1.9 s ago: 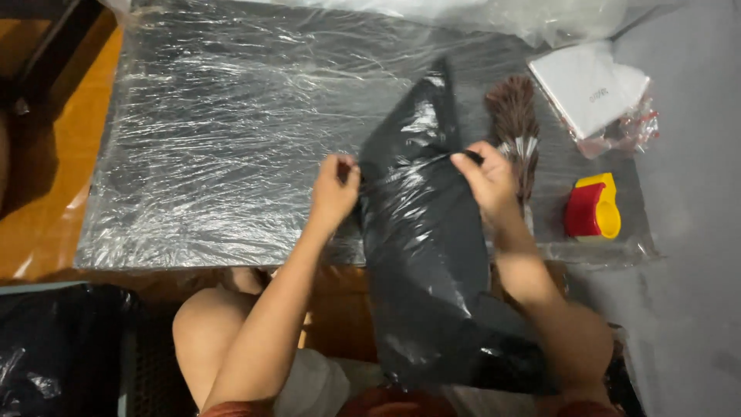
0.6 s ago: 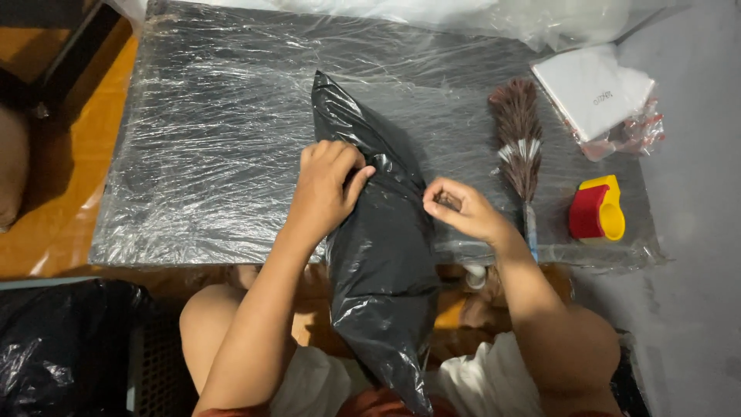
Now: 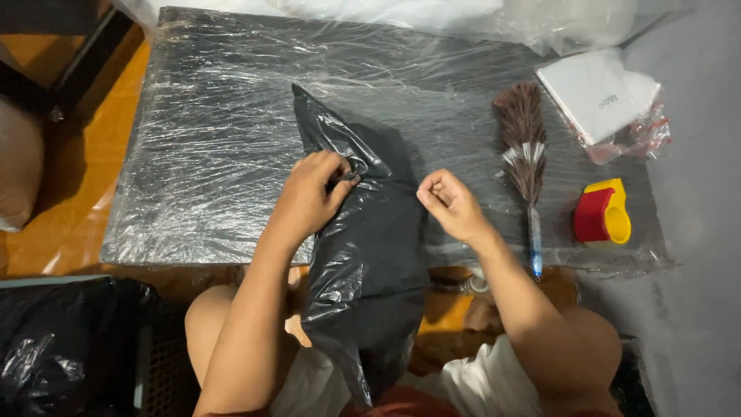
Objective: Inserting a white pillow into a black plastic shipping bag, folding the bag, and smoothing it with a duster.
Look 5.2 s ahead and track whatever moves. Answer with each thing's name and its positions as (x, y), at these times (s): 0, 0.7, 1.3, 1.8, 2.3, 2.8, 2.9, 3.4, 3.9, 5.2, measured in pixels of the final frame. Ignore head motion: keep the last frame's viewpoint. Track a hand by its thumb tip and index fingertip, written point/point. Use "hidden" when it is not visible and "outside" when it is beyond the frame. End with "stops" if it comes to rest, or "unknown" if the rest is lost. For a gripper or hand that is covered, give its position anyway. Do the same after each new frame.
black plastic shipping bag with pillow inside: (366, 243) (352, 249) (355, 249) (355, 238) (349, 240) (352, 242) (352, 242) (355, 242) (381, 239) (391, 236)
left hand: (352, 186)/(346, 175) (324, 174)/(317, 176) (318, 179)/(311, 181) (303, 177)/(298, 177) (333, 180)/(331, 175) (325, 164)/(319, 168) (322, 161)/(316, 165) (322, 158)/(317, 161) (350, 173)/(336, 174) (359, 173)/(342, 178)
right hand: (423, 193)/(422, 186) (413, 186)/(417, 198) (425, 201)/(429, 202) (414, 164)/(417, 171) (395, 166)/(405, 174) (397, 164)/(400, 166) (396, 162)/(397, 164) (419, 175)/(417, 176) (424, 163)/(429, 168) (431, 169)/(428, 154)

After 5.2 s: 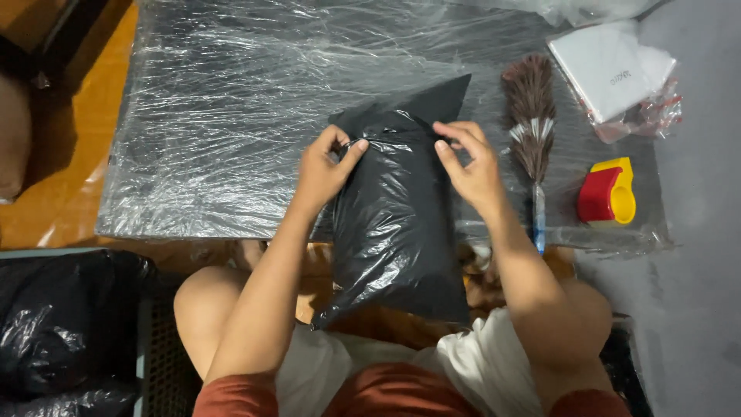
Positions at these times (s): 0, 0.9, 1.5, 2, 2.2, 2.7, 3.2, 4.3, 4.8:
black plastic shipping bag with pillow inside: (396, 211) (397, 220) (402, 220) (405, 221) (429, 222) (412, 226) (396, 216) (381, 227) (384, 231)
left hand: (364, 145)/(347, 150) (379, 145)/(371, 146) (368, 159)/(352, 166) (365, 152)/(356, 167) (370, 159)/(367, 177) (414, 176)/(408, 144) (380, 164)/(370, 139) (386, 128)/(378, 130) (389, 128)/(378, 130)
right hand: (439, 143)/(436, 126) (431, 155)/(439, 149) (448, 146)/(455, 147) (472, 159)/(471, 159) (485, 144)/(486, 145) (421, 138)/(426, 137) (452, 164)/(456, 157) (463, 143)/(459, 145) (466, 160)/(466, 164)

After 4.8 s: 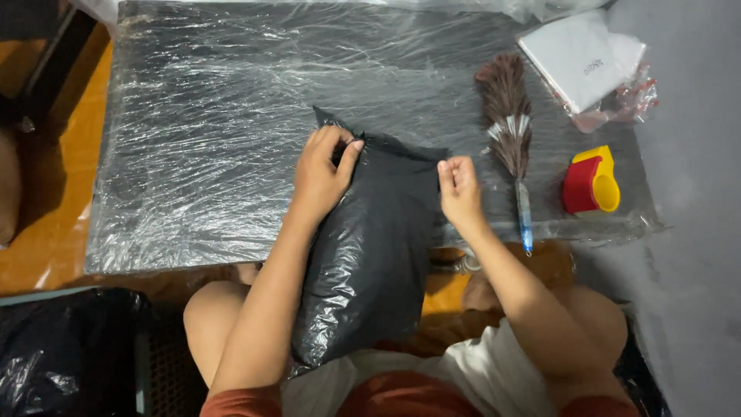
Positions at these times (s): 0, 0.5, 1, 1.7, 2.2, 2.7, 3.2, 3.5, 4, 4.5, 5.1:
black plastic shipping bag with pillow inside: (370, 243) (384, 243) (384, 241) (393, 242) (387, 245) (385, 249) (387, 251) (386, 245) (362, 169) (340, 134) (342, 145)
brown feather duster with blue handle: (512, 139) (512, 139) (512, 139) (512, 139) (512, 139) (512, 139) (512, 139) (512, 139) (511, 134) (511, 134) (407, 140)
left hand: (361, 143)/(351, 146) (367, 148)/(350, 143) (352, 139)/(342, 146) (337, 141)/(333, 149) (356, 143)/(342, 148) (370, 159)/(346, 153) (371, 165)/(347, 174) (367, 155)/(348, 179) (264, 122)/(276, 141) (256, 128)/(274, 155) (280, 144)/(295, 169)
right hand: (446, 164)/(447, 168) (434, 137)/(439, 140) (450, 172)/(453, 165) (446, 142)/(447, 144) (434, 138)/(439, 140) (432, 137)/(433, 139) (407, 130)/(404, 117) (402, 117)/(391, 116) (523, 127)/(513, 129) (512, 176)/(526, 173) (440, 199)/(428, 195)

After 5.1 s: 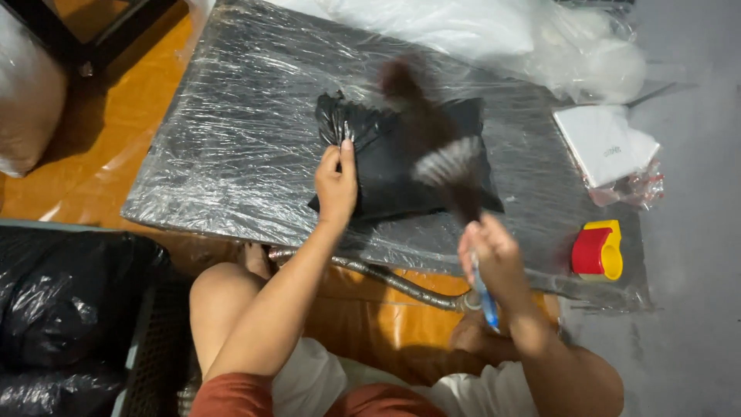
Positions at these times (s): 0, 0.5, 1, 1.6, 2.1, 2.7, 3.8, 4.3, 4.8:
black plastic shipping bag with pillow inside: (399, 160) (404, 154) (412, 154) (398, 150) (398, 146) (421, 127) (453, 181) (421, 167) (424, 160)
brown feather duster with blue handle: (452, 171) (512, 174) (400, 208) (509, 162) (421, 195) (418, 183) (610, 119) (513, 122) (521, 133)
left hand: (346, 145)/(350, 170) (338, 138)/(341, 166) (339, 150)/(344, 167) (343, 147)/(322, 148) (346, 186)/(337, 199) (346, 139)/(344, 158) (354, 144)/(345, 162) (355, 131)/(345, 127) (398, 154)/(381, 164)
right hand: (475, 228)/(464, 223) (502, 218)/(489, 240) (444, 256)/(438, 263) (513, 212)/(502, 228) (439, 267)/(447, 235) (455, 243)/(454, 217) (559, 168)/(551, 155) (480, 179)/(500, 182) (511, 190)/(500, 198)

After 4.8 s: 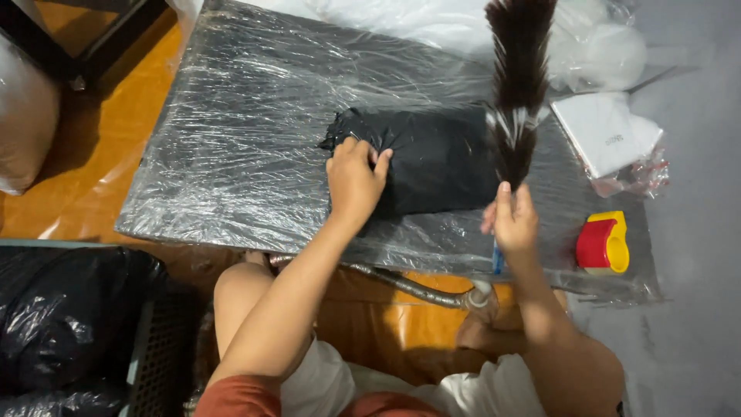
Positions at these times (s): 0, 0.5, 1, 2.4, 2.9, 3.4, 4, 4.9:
black plastic shipping bag with pillow inside: (417, 160) (423, 161) (423, 161) (423, 161) (415, 159) (413, 149) (415, 133) (419, 164)
brown feather duster with blue handle: (515, 127) (431, 188) (523, 174) (416, 195) (493, 177) (515, 177) (386, 217) (372, 225)
left hand: (390, 155)/(372, 166) (372, 149)/(361, 159) (366, 156)/(355, 150) (355, 143)/(345, 154) (374, 199)/(355, 204) (363, 170)/(355, 182) (338, 148)/(340, 144) (340, 201)/(335, 208)
right hand: (508, 186)/(498, 194) (466, 251)/(458, 249) (523, 233)/(512, 230) (448, 264)/(446, 257) (480, 253)/(477, 246) (490, 246)/(489, 237) (433, 279)/(436, 262) (442, 292)/(435, 264)

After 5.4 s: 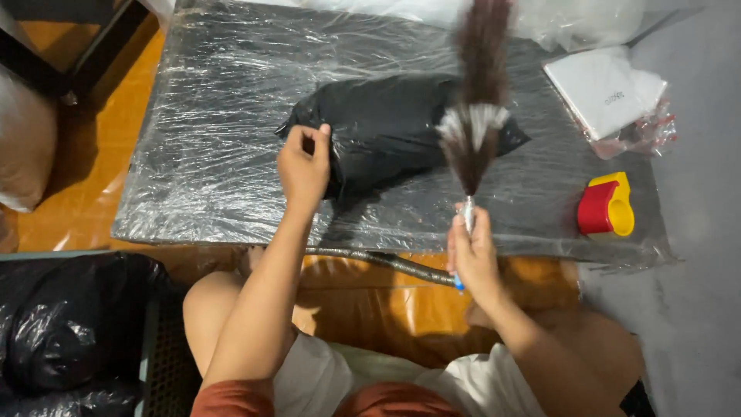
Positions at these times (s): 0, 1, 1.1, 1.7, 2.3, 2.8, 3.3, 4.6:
black plastic shipping bag with pillow inside: (394, 130) (405, 119) (403, 117) (406, 120) (427, 159) (424, 150) (412, 127) (400, 126)
brown feather duster with blue handle: (474, 133) (590, 128) (518, 133) (569, 60) (587, 51) (568, 56) (388, 180) (499, 145)
left hand: (325, 128)/(320, 142) (315, 103)/(312, 117) (315, 104)/(313, 118) (322, 114)/(318, 129) (322, 120)/(301, 132) (353, 144)/(333, 150) (331, 115)/(315, 106) (323, 90)/(312, 105)
right hand: (459, 219)/(456, 210) (521, 204)/(523, 194) (476, 218)/(480, 212) (501, 134)/(515, 140) (514, 129)/(536, 135) (524, 131)/(537, 116) (431, 237)/(434, 212) (479, 218)/(481, 205)

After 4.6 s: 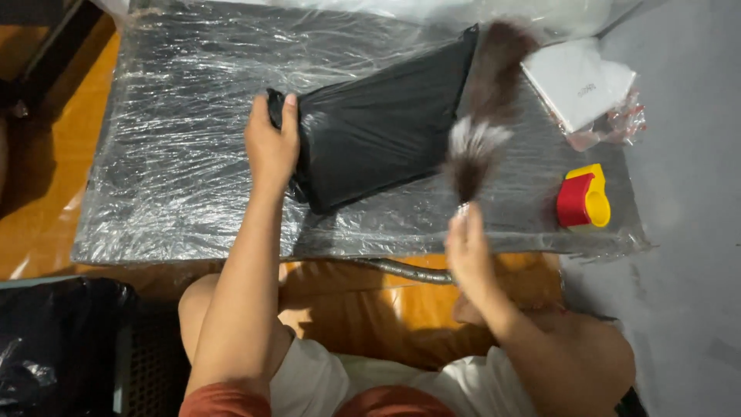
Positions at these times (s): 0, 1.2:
black plastic shipping bag with pillow inside: (376, 130) (356, 110)
brown feather duster with blue handle: (477, 145) (444, 133)
left hand: (293, 96)/(282, 111) (311, 134)/(290, 146)
right hand: (461, 220)/(462, 205) (441, 220)/(454, 199)

